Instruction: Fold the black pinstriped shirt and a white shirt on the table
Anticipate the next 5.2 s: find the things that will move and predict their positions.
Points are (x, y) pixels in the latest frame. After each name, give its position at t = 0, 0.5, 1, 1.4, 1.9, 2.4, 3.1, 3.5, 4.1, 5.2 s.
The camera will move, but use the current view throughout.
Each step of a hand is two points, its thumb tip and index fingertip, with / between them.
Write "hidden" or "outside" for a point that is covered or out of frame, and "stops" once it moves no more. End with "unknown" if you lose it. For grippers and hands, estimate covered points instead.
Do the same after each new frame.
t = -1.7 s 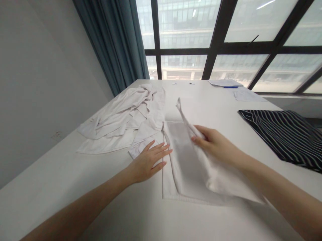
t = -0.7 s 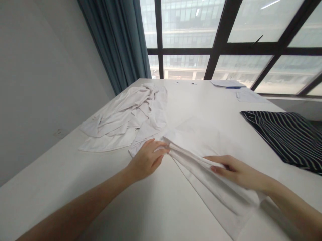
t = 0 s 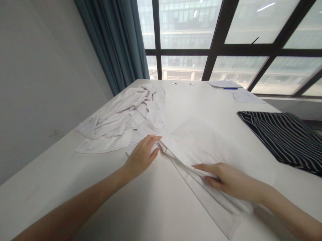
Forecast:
folded white shirt: (214, 163) (215, 163) (215, 165) (211, 159) (198, 139) stops
left hand: (157, 148)/(162, 139) (160, 139)/(164, 139) (159, 141)/(163, 140) (159, 146)/(162, 148) (163, 161)/(169, 160) (176, 161)/(179, 161) (175, 161)/(181, 161) (173, 161)/(180, 163) (175, 159)/(176, 155) (162, 156)/(167, 159)
right hand: (208, 178)/(192, 169) (213, 181)/(203, 172) (208, 201)/(217, 218) (219, 191)/(218, 196) (224, 158)/(222, 160) (216, 164)/(210, 154) (231, 160)/(221, 157) (223, 166)/(217, 168) (222, 166)/(221, 170) (227, 157)/(220, 155)

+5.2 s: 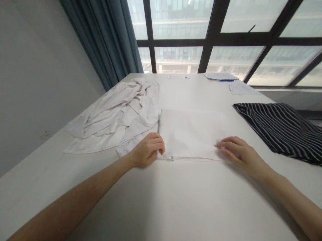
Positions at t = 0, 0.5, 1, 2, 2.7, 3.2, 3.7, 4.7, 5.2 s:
folded white shirt: (195, 133) (196, 133) (195, 133) (195, 132) (195, 132) (196, 135) (195, 136) (196, 137) (206, 151)
left hand: (156, 152)/(162, 156) (162, 141)/(163, 131) (162, 142)/(164, 129) (168, 155)/(179, 149) (165, 155)/(176, 156) (170, 161)/(178, 161) (171, 165)/(182, 168) (167, 150)/(171, 138) (164, 149)/(173, 148)
right hand: (222, 151)/(216, 148) (229, 140)/(229, 134) (229, 140)/(229, 134) (217, 156)/(212, 154) (230, 156)/(227, 157) (222, 156)/(228, 164) (211, 158)/(201, 147) (230, 146)/(232, 136) (249, 157)/(241, 145)

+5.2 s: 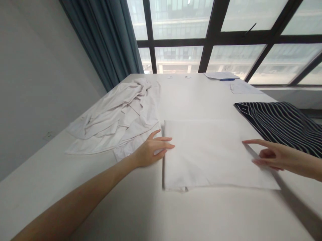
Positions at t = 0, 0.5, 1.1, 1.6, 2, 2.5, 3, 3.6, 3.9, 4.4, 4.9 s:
folded white shirt: (207, 151) (207, 152) (209, 152) (201, 161) (198, 162) (197, 161) (198, 160) (197, 161) (197, 162) (199, 164) (198, 164)
left hand: (165, 150)/(174, 149) (160, 140)/(172, 132) (167, 124)/(173, 123) (154, 126)/(158, 126) (168, 131)/(174, 122) (177, 142)/(177, 127) (170, 144)/(166, 127) (160, 133)/(157, 121) (160, 132)/(158, 120) (161, 137)/(161, 120) (159, 129)/(160, 126)
right hand: (251, 157)/(243, 145) (204, 176)/(189, 164) (184, 180)/(168, 173) (173, 196)/(155, 189) (191, 140)/(181, 139) (193, 138)/(188, 127) (212, 136)/(210, 124) (222, 132)/(222, 119) (220, 132)/(221, 121) (225, 132)/(225, 126) (226, 131)/(227, 123)

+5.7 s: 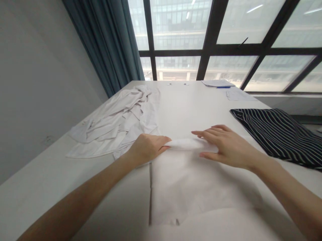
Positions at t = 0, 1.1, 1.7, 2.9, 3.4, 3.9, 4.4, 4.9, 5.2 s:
folded white shirt: (199, 176) (203, 186) (203, 186) (204, 183) (203, 181) (200, 180) (200, 179) (198, 174) (191, 154)
left hand: (168, 146)/(169, 144) (176, 151)/(162, 148) (168, 150)/(163, 147) (162, 137)/(167, 138) (167, 146)/(167, 139) (167, 142)/(162, 138) (169, 150)/(178, 143) (172, 162)/(180, 146) (171, 141)/(176, 132)
right hand: (200, 153)/(192, 134) (214, 149)/(222, 149) (217, 147)/(224, 149) (222, 143)/(225, 144) (221, 141)/(222, 141) (218, 141)/(217, 134) (201, 157)/(191, 147) (201, 158)/(191, 146) (194, 142)/(188, 131)

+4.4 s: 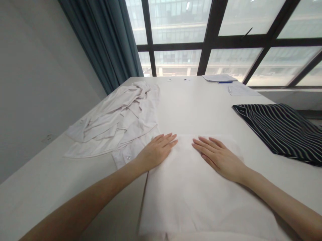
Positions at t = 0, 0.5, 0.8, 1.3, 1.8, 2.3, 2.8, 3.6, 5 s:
folded white shirt: (201, 179) (199, 173) (192, 152) (190, 148) stops
left hand: (169, 149)/(178, 142) (173, 161)/(180, 144) (171, 139)/(176, 129) (172, 142)/(172, 128) (169, 138)/(172, 129) (170, 142)/(173, 133) (184, 163)/(185, 143) (184, 164)/(184, 142) (173, 143)/(176, 134)
right hand: (203, 156)/(192, 145) (202, 156)/(192, 144) (195, 140)/(189, 129) (202, 140)/(194, 130) (188, 163)/(176, 153) (199, 180)/(186, 169) (205, 161)/(198, 148) (186, 135)/(176, 129) (199, 148)/(192, 138)

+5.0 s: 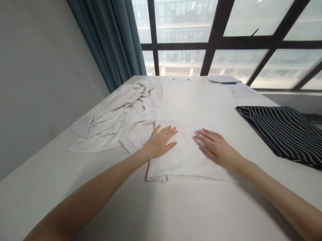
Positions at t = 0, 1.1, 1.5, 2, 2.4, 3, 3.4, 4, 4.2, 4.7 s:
left hand: (176, 142)/(178, 133) (174, 142)/(177, 132) (173, 142)/(177, 132) (173, 141)/(177, 132) (172, 141)/(177, 133) (172, 140)/(177, 133) (172, 140)/(177, 132) (172, 141)/(177, 132) (173, 141)/(176, 130) (168, 135)/(170, 124)
right hand: (202, 147)/(194, 138) (189, 177)/(177, 165) unknown

